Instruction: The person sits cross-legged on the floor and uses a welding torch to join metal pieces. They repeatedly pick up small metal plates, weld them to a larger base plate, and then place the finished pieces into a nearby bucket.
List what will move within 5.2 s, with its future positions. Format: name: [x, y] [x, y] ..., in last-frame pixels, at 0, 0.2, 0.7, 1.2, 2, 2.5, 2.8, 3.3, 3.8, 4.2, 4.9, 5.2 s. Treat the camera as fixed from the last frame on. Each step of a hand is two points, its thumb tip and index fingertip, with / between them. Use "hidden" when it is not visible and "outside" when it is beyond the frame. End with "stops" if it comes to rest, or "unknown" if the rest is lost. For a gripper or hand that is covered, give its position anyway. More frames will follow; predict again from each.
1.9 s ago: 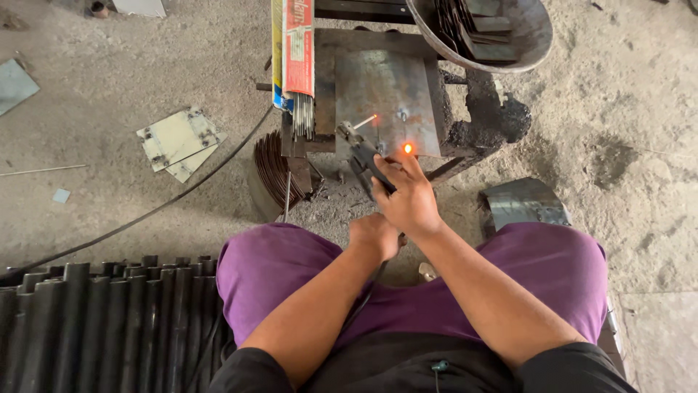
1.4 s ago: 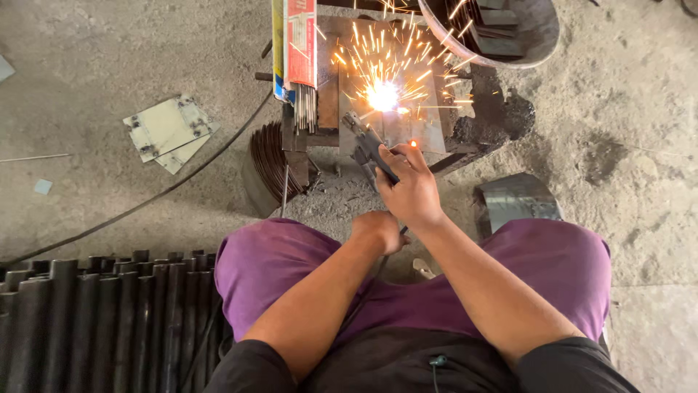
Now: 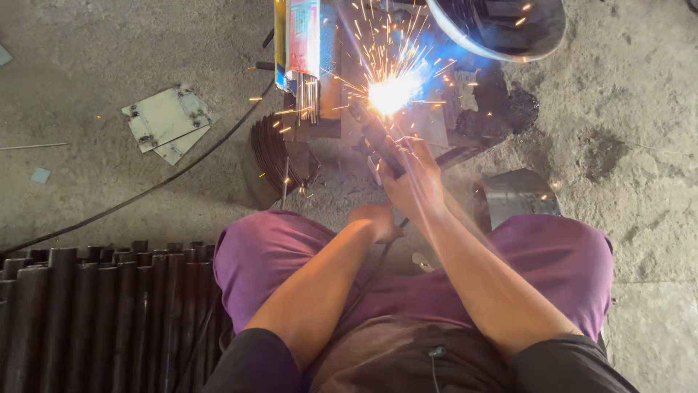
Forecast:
black welding electrode holder with cable: [382, 145] [381, 146] [381, 146] [379, 141] [387, 159] [387, 159] [385, 157] [384, 155] [381, 155] [388, 157] [490, 117] [479, 128]
left hand: [404, 234]/[389, 202] [402, 236]/[389, 220] [402, 233]/[385, 222] [404, 234]/[388, 206] [412, 212]/[392, 189] [410, 219]/[396, 208] [407, 213]/[397, 206] [401, 210]/[392, 203] [407, 213]/[396, 206] [405, 218]/[387, 207] [396, 203]/[383, 184] [389, 195]/[379, 182]
right hand: [383, 164]/[389, 140] [382, 163]/[389, 140] [382, 163]/[391, 140] [386, 164]/[390, 140] [389, 179]/[393, 158] [390, 176]/[393, 153] [390, 175]/[393, 153] [389, 176]/[394, 152] [386, 176]/[391, 152] [391, 172]/[395, 151] [463, 137]/[502, 113] [463, 150]/[490, 126]

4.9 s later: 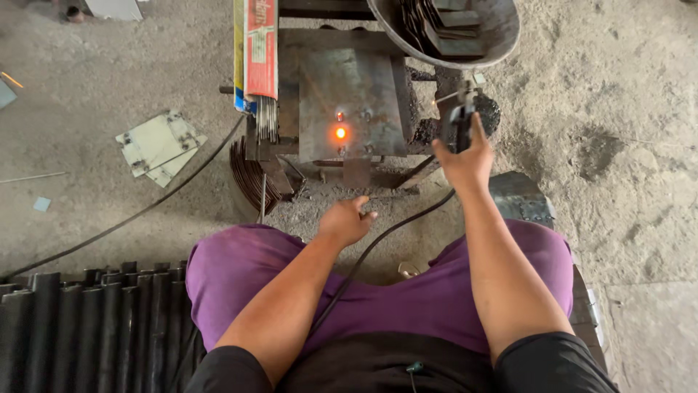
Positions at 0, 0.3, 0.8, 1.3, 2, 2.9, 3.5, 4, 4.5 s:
black welding electrode holder with cable: [462, 122] [453, 134] [425, 162] [417, 164] [412, 164] [409, 166] [408, 165] [406, 164] [418, 160]
left hand: [376, 215]/[365, 197] [370, 208]/[361, 195] [362, 197]/[355, 190] [358, 199]/[350, 190] [356, 197]/[348, 186] [354, 198]/[346, 184] [354, 197]/[346, 182] [351, 198]/[342, 184] [344, 190]/[338, 182]
right hand: [438, 144]/[475, 117] [438, 158]/[465, 131] [414, 185]/[436, 155] [406, 184]/[421, 155] [403, 188]/[419, 159] [401, 185]/[412, 161] [401, 186]/[414, 161] [399, 185]/[408, 162] [416, 171]/[423, 154]

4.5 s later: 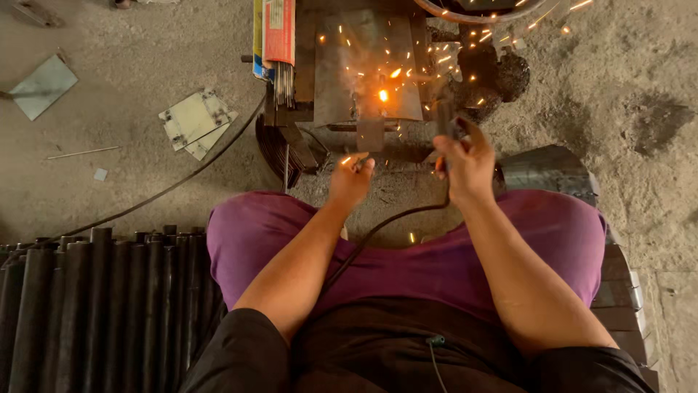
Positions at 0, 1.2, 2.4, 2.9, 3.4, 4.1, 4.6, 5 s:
black welding electrode holder with cable: [446, 126] [439, 124] [417, 114] [418, 108] [422, 107] [422, 109] [420, 111] [414, 111]
curved steel plate with welded bracket: [366, 70] [377, 113] [378, 99] [385, 94] stops
left hand: [372, 162]/[366, 155] [296, 128]/[304, 149] [301, 139]/[301, 136] [298, 136]/[299, 132] [299, 131]/[299, 124] stops
right hand: [443, 138]/[452, 119] [423, 157]/[443, 130] [407, 151]/[426, 122] [406, 143]/[417, 116] [410, 142]/[418, 118] stops

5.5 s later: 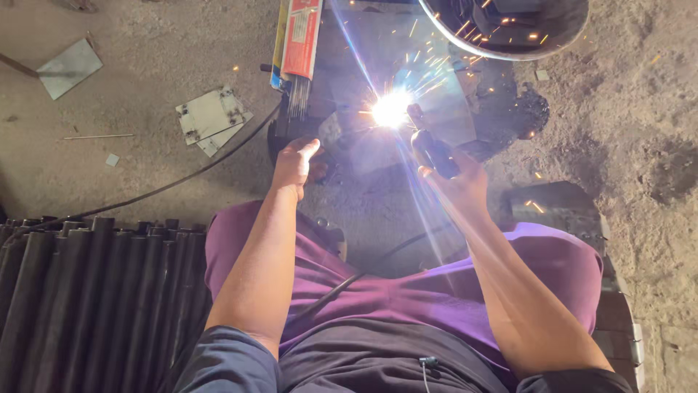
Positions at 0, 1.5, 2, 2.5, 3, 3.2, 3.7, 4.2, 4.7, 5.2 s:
black welding electrode holder with cable: [433, 151] [574, 269] [563, 241] stops
curved steel plate with welded bracket: [404, 117] [412, 124] [458, 130] [520, 179] outside outside outside outside stops
left hand: [316, 141]/[317, 140] [318, 142]/[326, 147] [345, 112]/[351, 122] [417, 86]/[425, 111] [458, 131]/[466, 152] [408, 130]/[420, 154] [340, 142]/[348, 166] [341, 153]/[339, 175] [349, 158]/[337, 172] [325, 164]/[313, 173]
right hand: [424, 170]/[434, 142] [564, 274]/[541, 273] [578, 239]/[592, 242] [582, 204]/[532, 193] outside/[695, 313] outside/[673, 313] [604, 269]/[589, 260] [522, 235]/[510, 227] [502, 237]/[493, 232] [488, 242]/[481, 243]

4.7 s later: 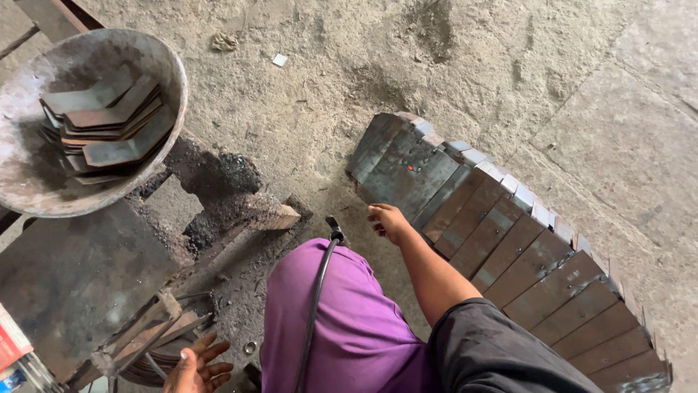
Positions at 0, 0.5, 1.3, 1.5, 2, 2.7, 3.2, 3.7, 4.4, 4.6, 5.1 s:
plain curved steel plate: hidden hidden hidden hidden hidden hidden [212, 365] [213, 363] outside outside outside
left hand: [184, 345]/[210, 339] [181, 365]/[198, 361] [211, 356]/[220, 355] [206, 350]/[219, 341] [187, 334]/[218, 319] outside [232, 360]/[236, 366] [228, 368]/[222, 371] outside outside outside
right hand: [370, 207]/[366, 207] [370, 220]/[373, 219] [372, 221]/[375, 213] [377, 230]/[379, 219] [347, 172]/[345, 158] [260, 360]/[250, 331] [258, 360]/[249, 335] [264, 357]/[258, 334] [254, 357]/[246, 333] [235, 364]/[229, 337] [222, 359]/[199, 335]

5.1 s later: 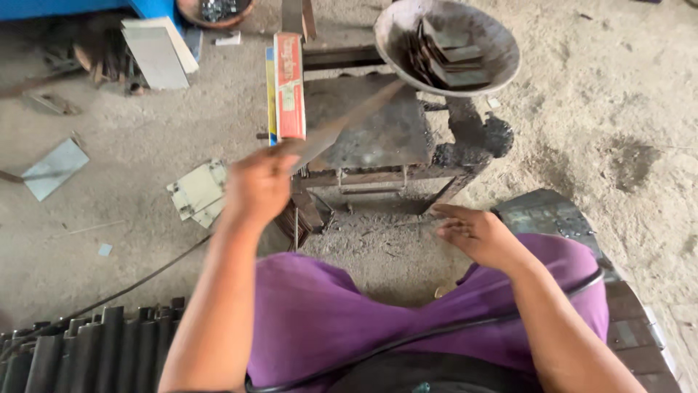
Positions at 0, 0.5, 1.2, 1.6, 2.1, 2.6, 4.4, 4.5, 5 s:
black welding electrode holder with cable: hidden hidden hidden hidden hidden hidden [573, 116] [544, 103] [438, 146]
plain curved steel plate: [338, 126] [366, 133] [352, 135] stops
small bent steel bracket: hidden hidden hidden [453, 55] [445, 52] [379, 180] [355, 174] stops
left hand: [292, 158]/[296, 144] [358, 178]/[372, 161] [378, 197]/[375, 188] [383, 192]/[383, 186] [383, 196]/[383, 191] [386, 195]/[392, 194] [354, 187]/[353, 184] stops
right hand: [443, 234]/[435, 206] [494, 225]/[489, 200] [451, 83]/[452, 73] [442, 85]/[429, 51] [438, 51]/[458, 10] [387, 219]/[385, 187] [626, 83]/[571, 66] [589, 105]/[529, 92] [430, 166]/[444, 139]

